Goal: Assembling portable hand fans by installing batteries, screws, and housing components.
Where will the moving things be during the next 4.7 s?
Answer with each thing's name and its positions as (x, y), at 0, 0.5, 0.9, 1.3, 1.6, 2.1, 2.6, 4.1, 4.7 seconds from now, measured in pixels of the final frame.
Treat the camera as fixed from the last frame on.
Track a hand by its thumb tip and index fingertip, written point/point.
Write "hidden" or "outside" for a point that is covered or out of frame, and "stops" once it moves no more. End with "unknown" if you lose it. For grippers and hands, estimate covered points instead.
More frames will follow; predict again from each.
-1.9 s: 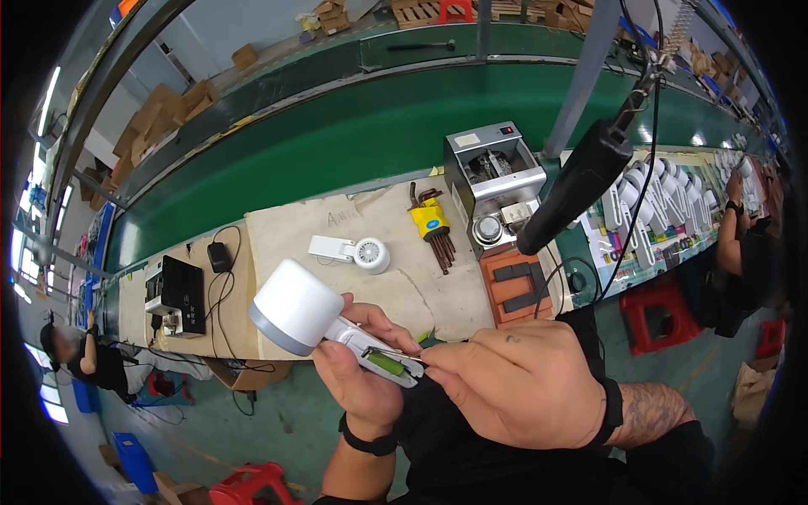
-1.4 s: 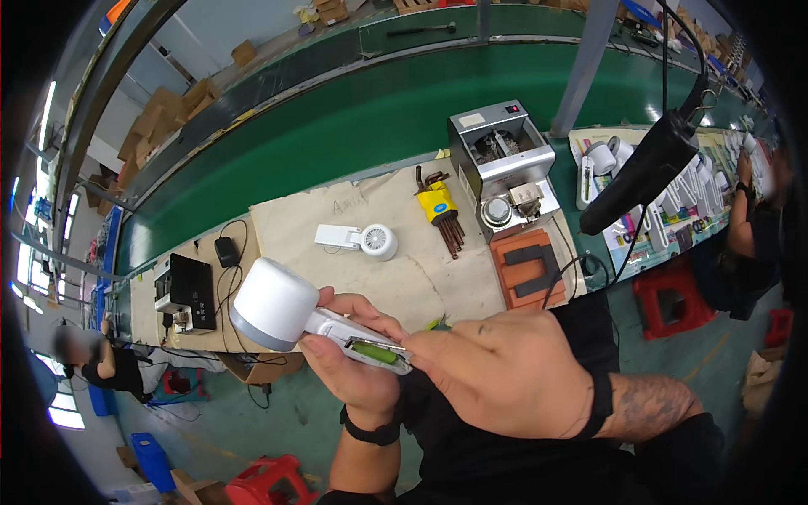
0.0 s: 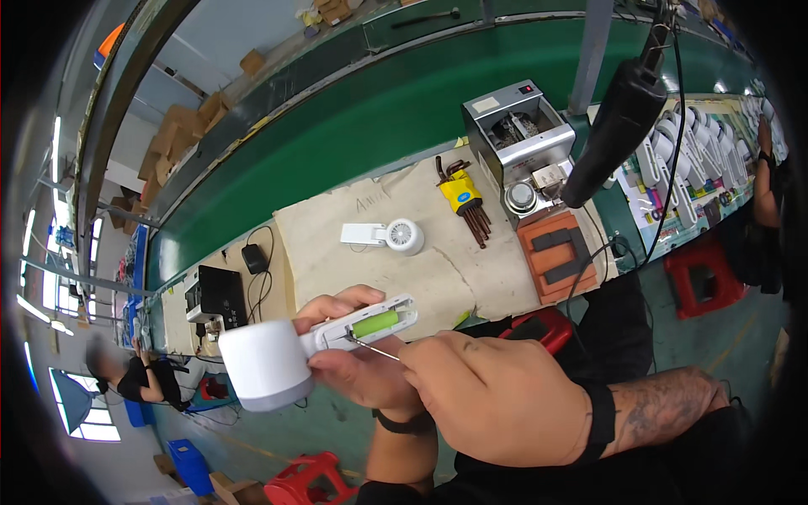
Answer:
white hand fan with green battery: (309, 346) (306, 361) (311, 342) (319, 327) (318, 324) (322, 326) (327, 337) (423, 277) (446, 297)
thin metal pick tool: (389, 355) (392, 370) (385, 344) (395, 341) (404, 338) (409, 336) (416, 344) (463, 306) (463, 332)
left hand: (306, 376)/(305, 307) (311, 381)/(310, 336) (314, 360)/(321, 317) (313, 342)/(326, 313) (307, 332)/(324, 305) (316, 344)/(329, 308) (330, 354)/(335, 320) (459, 300)/(447, 257) (493, 331)/(470, 276)
right hand: (423, 382)/(424, 362) (438, 393)/(441, 383) (429, 368)/(433, 362) (437, 369)/(438, 347) (439, 350)/(441, 337) (444, 352)/(441, 332) (449, 363)/(451, 347) (491, 307)/(484, 284) (517, 317)/(497, 301)

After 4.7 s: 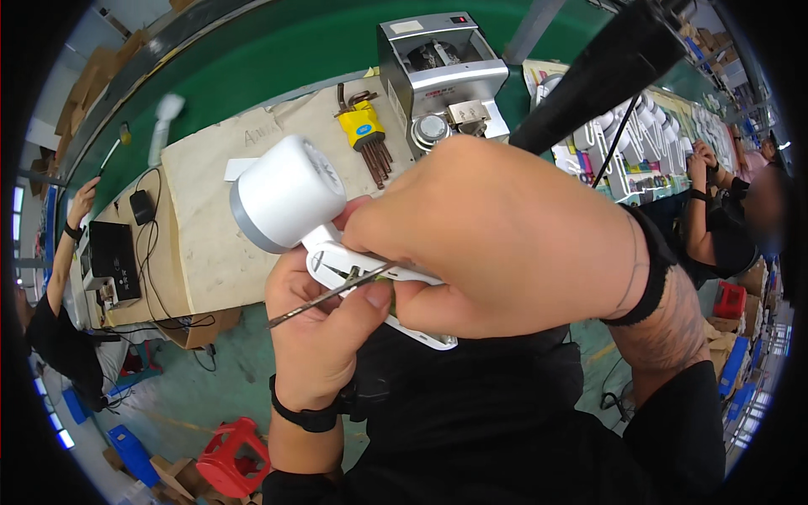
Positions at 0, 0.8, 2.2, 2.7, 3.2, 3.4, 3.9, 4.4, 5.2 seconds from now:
white hand fan with green battery: (322, 240) (272, 226) (273, 247) (278, 234) (265, 231) (281, 233) (373, 239) (451, 263) hidden
thin metal pick tool: (343, 289) (373, 193) (357, 257) (347, 247) hidden hidden hidden hidden hidden
left hand: (386, 289)/(358, 214) (339, 257)/(300, 195) (351, 254)/(288, 205) (348, 252)/(295, 205) (318, 252)/(296, 221) (322, 255)/(309, 223) (411, 300)/(394, 252) (466, 354)/(453, 275) (503, 279)/(493, 267)
right hand: (419, 271)/(391, 247) (399, 281)/(397, 186) (421, 285)/(407, 255) (398, 282)/(398, 266) (368, 272)/(366, 256) (391, 288)/(397, 260) (464, 370)/(457, 294) (541, 382)/(526, 321) (558, 339)/(551, 293)

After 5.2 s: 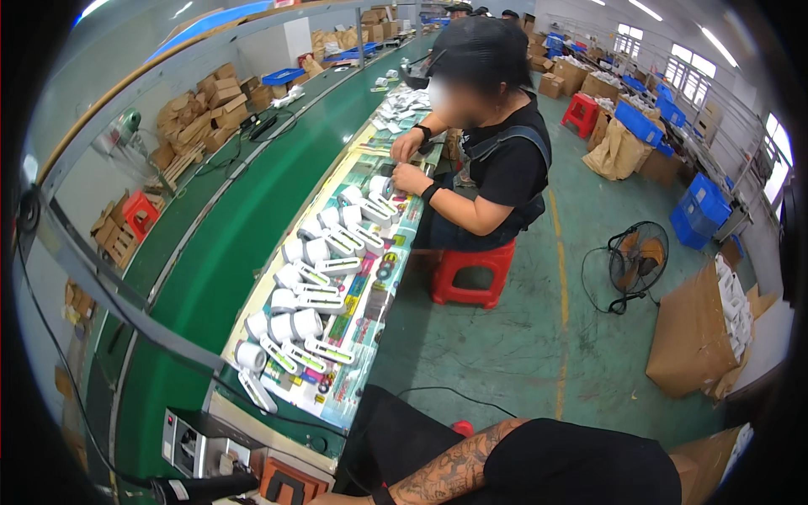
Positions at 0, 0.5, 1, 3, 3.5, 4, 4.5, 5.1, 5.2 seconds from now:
left hand: outside outside (317, 494)/(331, 487) unknown
right hand: outside outside (347, 495)/(347, 494) outside outside outside outside stops

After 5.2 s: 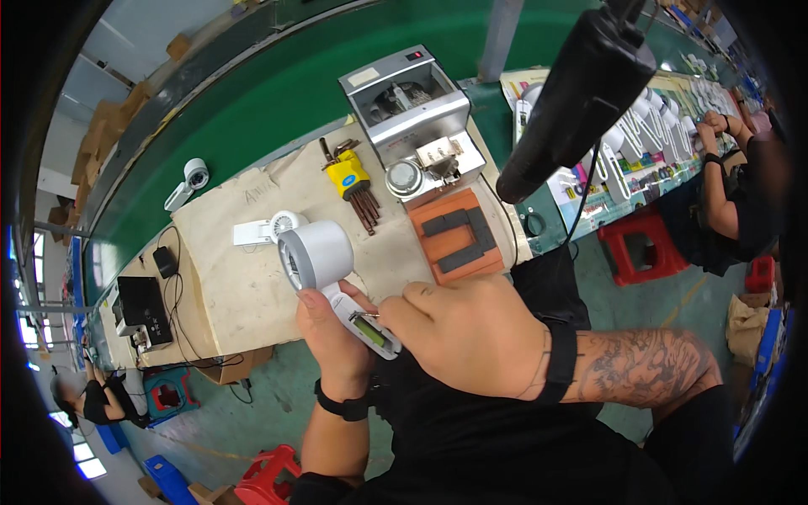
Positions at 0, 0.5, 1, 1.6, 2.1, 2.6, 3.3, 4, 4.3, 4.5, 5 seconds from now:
white hand fan with green battery: (332, 292) (319, 299) (306, 284) (309, 281) (315, 278) (354, 289) (384, 279) (337, 281) (335, 281) (344, 285) (344, 275)
thin metal pick tool: (372, 314) (364, 315) (368, 328) (365, 321) (360, 319) (385, 321) (420, 322) (406, 322) (390, 314) (390, 309) (390, 300)
left hand: (302, 294)/(343, 285) (257, 307)/(347, 299) (253, 288)/(340, 296) (256, 291)/(337, 284) (266, 285)/(339, 278) (329, 297)/(358, 259) (361, 274)/(400, 281) (282, 279)/(362, 282) (292, 282)/(353, 272) (306, 285)/(343, 261) (324, 273)/(360, 276)
right hand: (407, 328)/(411, 321) (408, 322)/(405, 314) (419, 338)/(409, 324) (424, 338)/(411, 317) (418, 336)/(425, 331) (429, 323)/(428, 320) (476, 342)/(479, 331) (470, 332)/(485, 330) (455, 335)/(456, 332) (451, 329)/(450, 322) (427, 316)/(431, 306)

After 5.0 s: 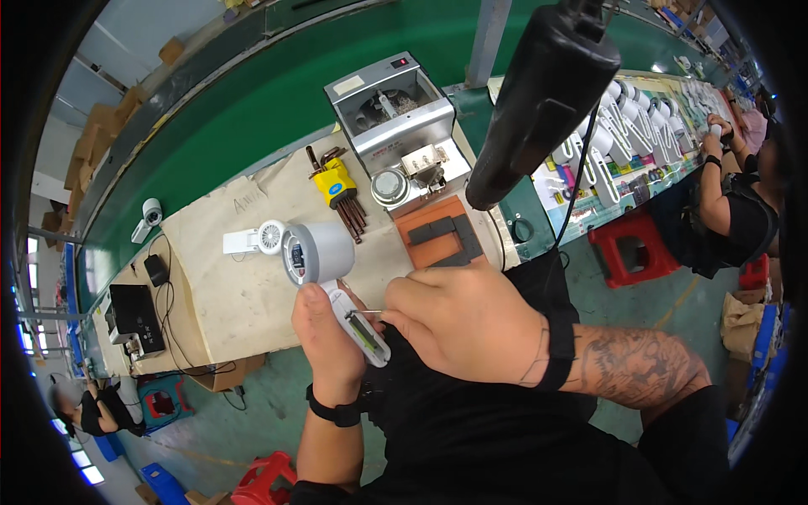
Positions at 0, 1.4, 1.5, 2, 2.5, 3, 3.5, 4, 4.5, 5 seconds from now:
white hand fan with green battery: (330, 287) (283, 280) (283, 282) (332, 274) (385, 256) (400, 257) (457, 258) (451, 251) (433, 241) (396, 229)
black electric screwdriver: (540, 106) (540, 106) (540, 106) (582, 117) (618, 64) (596, 100) (740, 141) (697, 176) (626, 150) (621, 122)
white plastic handle cover: hidden hidden hidden (357, 319) (403, 304) (405, 299) (468, 323) (471, 322) (457, 299) (421, 280)
left hand: (310, 285)/(346, 287) (239, 293)/(301, 278) (235, 296)/(299, 280) (311, 273)/(355, 257) (390, 253)/(423, 233) (446, 290)/(341, 197) (477, 279)/(416, 199) (480, 276)/(418, 192) (464, 254)/(412, 178) (416, 242)/(364, 184)
right hand: (411, 327)/(414, 318) (529, 198)/(529, 167) (527, 191)/(527, 160) (523, 142)/(539, 13) unknown

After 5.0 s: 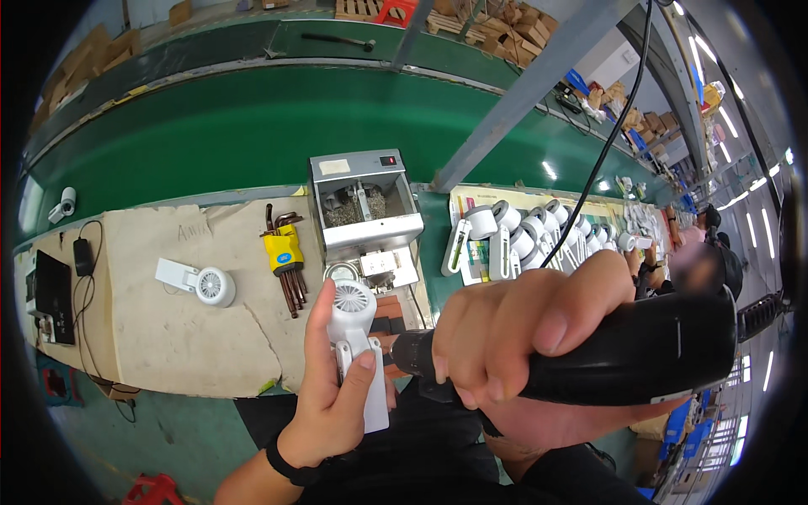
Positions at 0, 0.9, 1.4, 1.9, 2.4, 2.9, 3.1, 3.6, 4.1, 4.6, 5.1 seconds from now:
white hand fan with green battery: (356, 338) (265, 327) (255, 345) (247, 358) (263, 354) (262, 339) (244, 358) (180, 336) (211, 353) (257, 399) (260, 423)
black electric screwdriver: (587, 350) (524, 301) stops
white plastic handle cover: (372, 389) (298, 364) (288, 375) (285, 385) (303, 378) (303, 367) (289, 389) (296, 371) (294, 375) (292, 379) (288, 387)
left hand: (373, 356)/(333, 285) (290, 344)/(222, 292) (250, 356)/(223, 312) (223, 369)/(271, 361) (251, 357)/(276, 348) (252, 349)/(275, 336) (234, 360)/(261, 344) (156, 343)/(182, 325) (204, 355)/(226, 343) (261, 436)/(243, 375) (277, 457)/(240, 391)
right hand: (712, 379)/(570, 336) (492, 425)/(564, 335) (306, 402)/(279, 366) (304, 410)/(279, 380) (329, 409)/(305, 381) (325, 397)/(297, 378) (314, 410)/(283, 396) (315, 393)/(294, 375) (300, 425)/(279, 409) (295, 442)/(292, 397) (298, 459)/(294, 412)

